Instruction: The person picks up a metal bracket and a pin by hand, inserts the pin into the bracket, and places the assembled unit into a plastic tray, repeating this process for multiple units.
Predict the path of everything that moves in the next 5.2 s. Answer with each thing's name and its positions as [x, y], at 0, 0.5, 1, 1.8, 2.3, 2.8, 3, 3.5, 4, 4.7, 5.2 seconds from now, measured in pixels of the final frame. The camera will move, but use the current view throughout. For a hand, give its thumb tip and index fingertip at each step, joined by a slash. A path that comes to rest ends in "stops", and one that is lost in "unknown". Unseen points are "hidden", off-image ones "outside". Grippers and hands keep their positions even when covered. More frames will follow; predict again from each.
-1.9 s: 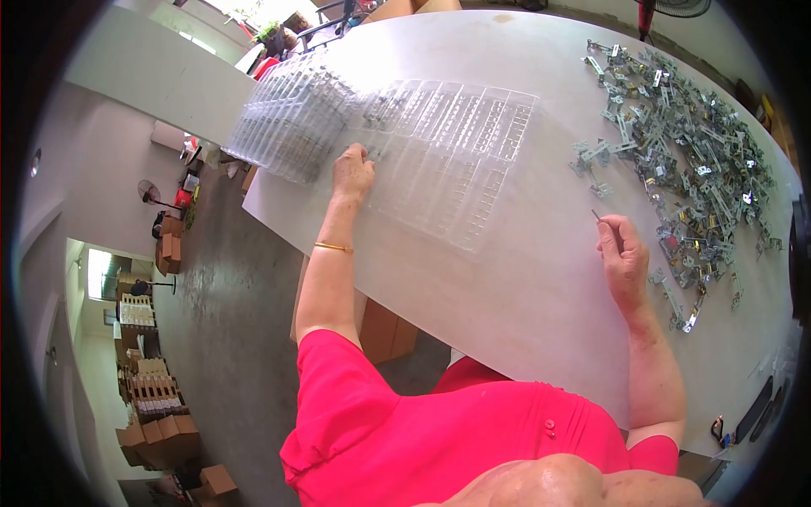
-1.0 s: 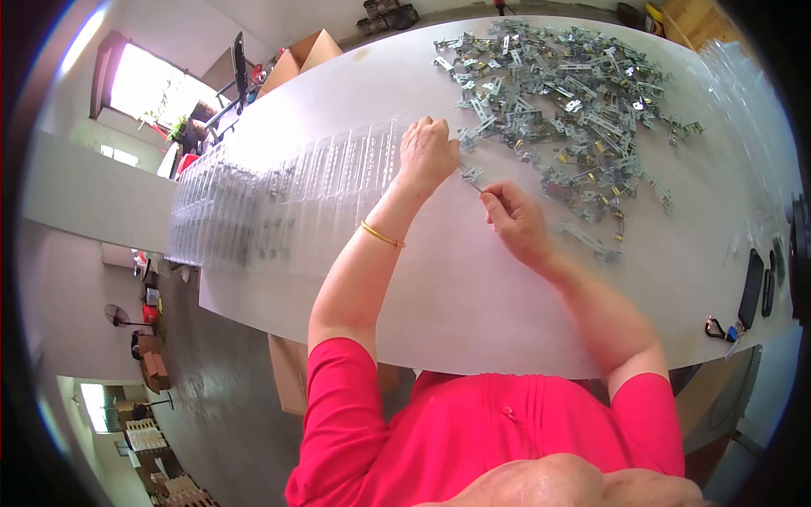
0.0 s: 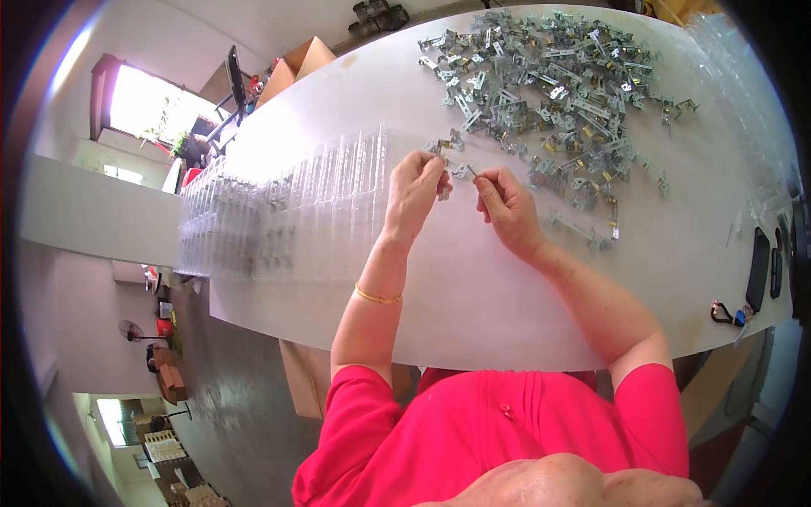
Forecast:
thin metal pin: [473, 172] [463, 182] [461, 189] [475, 176] [459, 192] [453, 191] [457, 194] [467, 187] [459, 194] [466, 184] [452, 200]
bent metal bracket: [444, 165] [440, 194] [438, 198] [455, 208] [436, 197] [452, 206] [452, 207] [449, 206] [446, 214] [433, 205] [441, 206]
left hand: [437, 157]/[443, 163] [434, 200]/[441, 204] [434, 200]/[434, 205] [448, 209]/[445, 214] [428, 200]/[432, 208] [443, 207]/[439, 215] [442, 208]/[438, 217] [442, 209]/[440, 218] [428, 199]/[446, 216] [416, 197]/[434, 194] [435, 201]/[445, 213]
right hand: [478, 182]/[477, 186] [470, 192]/[472, 196] [469, 197]/[469, 196] [476, 188]/[477, 189] [464, 200]/[467, 202] [471, 200]/[461, 198] [474, 196]/[459, 199] [470, 193]/[466, 195] [463, 207]/[461, 202] [469, 190]/[469, 191] [457, 206]/[458, 210]

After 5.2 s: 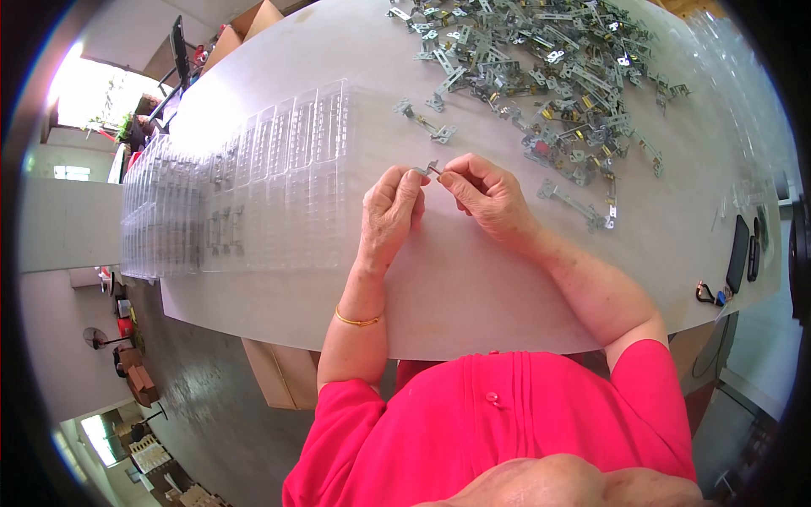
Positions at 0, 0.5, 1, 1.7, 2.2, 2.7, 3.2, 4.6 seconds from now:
thin metal pin: [437, 171] [435, 170] [455, 151] [438, 169] [437, 174] [445, 164] [456, 149] [452, 151]
bent metal bracket: [417, 176] [422, 178] [423, 181] [416, 178] [433, 189] [423, 186] [436, 184] [434, 173]
left hand: [415, 172]/[426, 185] [427, 182]/[420, 188] [427, 180]/[428, 190] [408, 170]/[421, 186] [436, 193]/[432, 195] [436, 188]/[428, 187] [432, 196]/[435, 170] [423, 191]/[426, 166]
right hand: [445, 178]/[444, 183] [446, 178]/[444, 172] [459, 164]/[460, 165] [446, 178]/[449, 181] [454, 171]/[443, 172] [452, 169]/[446, 167] [461, 156]/[454, 157] [462, 161]/[460, 160]

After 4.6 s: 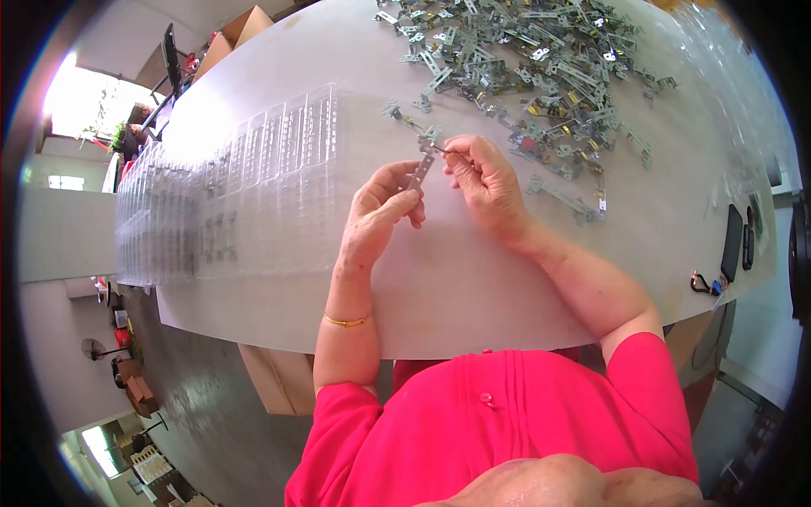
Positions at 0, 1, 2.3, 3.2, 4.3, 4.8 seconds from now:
thin metal pin: [440, 150] [448, 144] [424, 172] [422, 183] [436, 151] [434, 156]
bent metal bracket: [421, 171] [362, 169] [220, 164] [234, 161] stops
bent metal bracket: [411, 123] [411, 123] [411, 123] [413, 125] [407, 153] [403, 157]
left hand: [412, 190]/[414, 166] [369, 170]/[368, 167] [224, 164]/[221, 171] [399, 121]/[409, 109] [418, 167]/[403, 157] [413, 174]/[400, 156]
right hand: [449, 159]/[448, 158] [455, 155]/[447, 154] [434, 176]/[431, 177] [435, 187]/[430, 192] [447, 159]/[439, 166] [443, 165]/[438, 164]

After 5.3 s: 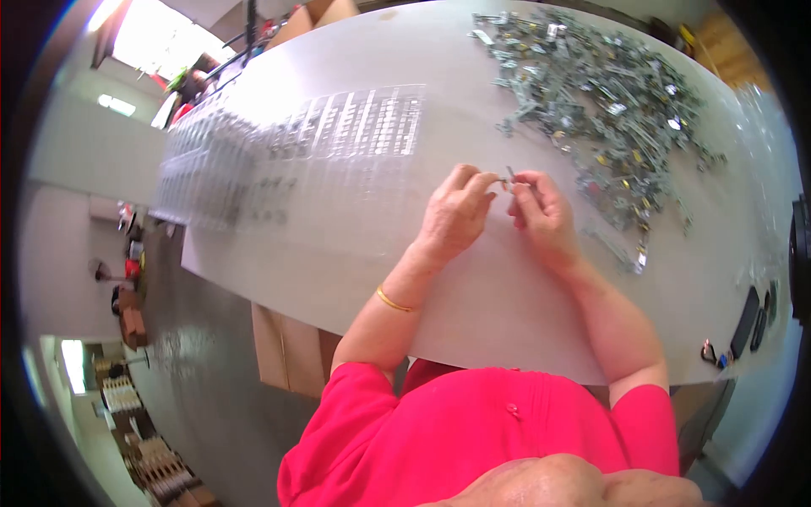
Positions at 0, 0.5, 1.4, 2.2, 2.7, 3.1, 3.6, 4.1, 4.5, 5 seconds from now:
thin metal pin: [511, 174] [532, 167] [512, 177] [532, 174] [513, 187] [541, 167] [521, 175] [503, 187] stops
bent metal bracket: [494, 181] [488, 176] [492, 181] [500, 191] [492, 196] [506, 179] [475, 176] [485, 185] [482, 184] [487, 195]
left hand: [490, 196]/[495, 177] [488, 191]/[489, 171] [488, 194]/[492, 176] [492, 205]/[500, 189] [494, 204]/[492, 181] [492, 200]/[486, 156] [469, 169]/[481, 162] [483, 180]/[488, 180] [483, 180]/[479, 181] [496, 200]/[492, 193]
right hand: [516, 187]/[511, 182] [529, 180]/[527, 183] [520, 187]/[515, 185] [531, 179]/[525, 179] [516, 193]/[515, 192] [539, 174]/[533, 175] [526, 181]/[517, 180] [510, 193]/[506, 197] stops

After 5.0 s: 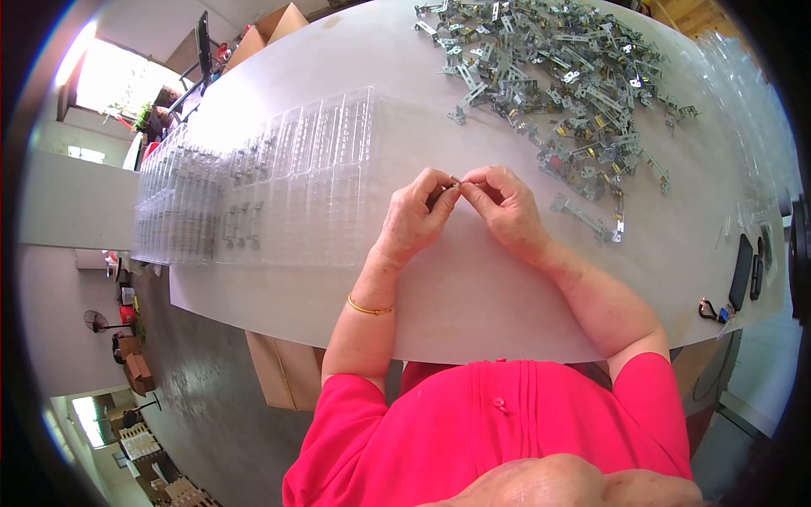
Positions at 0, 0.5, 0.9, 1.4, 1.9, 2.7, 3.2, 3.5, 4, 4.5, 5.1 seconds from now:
thin metal pin: [457, 181] [462, 171] [458, 175] [460, 176] [463, 170] [460, 175] [458, 189] [474, 158] [482, 150] [486, 148] [471, 162]
bent metal bracket: [444, 188] [432, 178] [442, 181] [452, 195] [454, 194] [454, 160] [463, 167] [448, 168] [469, 178] [417, 147] [246, 225]
left hand: [456, 191]/[450, 185] [431, 171]/[434, 172] [442, 180]/[441, 176] [462, 199]/[449, 184] [461, 193]/[446, 175] [452, 187]/[444, 147] [454, 191]/[447, 150] [442, 184]/[442, 160] [460, 195]/[449, 180] [411, 168]/[403, 164] [245, 227]/[244, 230]
right hand: [466, 186]/[466, 181] [468, 183]/[469, 184] [468, 184]/[468, 182] [471, 185]/[462, 182] [472, 175]/[465, 177] [470, 183]/[473, 180] [469, 191]/[473, 190] [481, 168]/[481, 172] [486, 159]/[480, 159] [492, 159]/[484, 159] [478, 170]/[474, 170]

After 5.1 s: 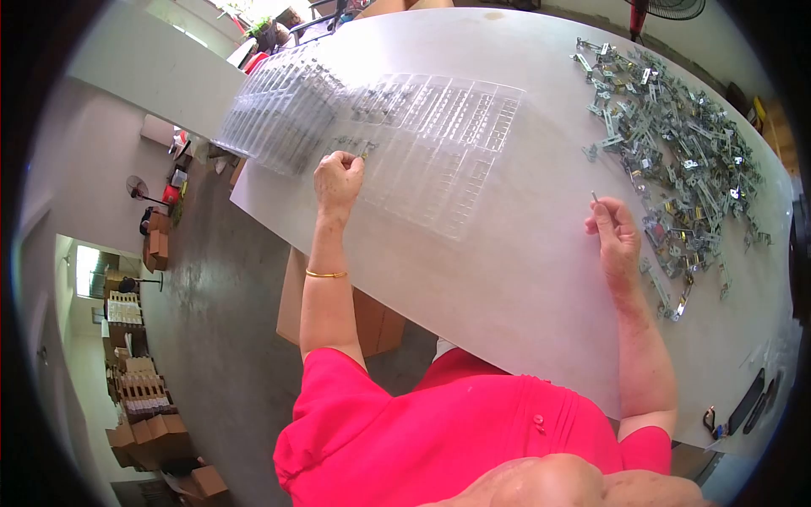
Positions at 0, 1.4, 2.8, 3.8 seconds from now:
bent metal bracket: [360, 157] hidden [379, 170] [379, 170]
bent metal bracket: [658, 288] [658, 288] [567, 213] [575, 220]
left hand: [357, 159]/[353, 161] [606, 222]/[608, 215] [575, 195]/[576, 205] [575, 217]/[569, 218]
right hand: [598, 207]/[593, 206] [548, 257]/[547, 252] [579, 244]/[574, 248] [593, 225]/[591, 215]

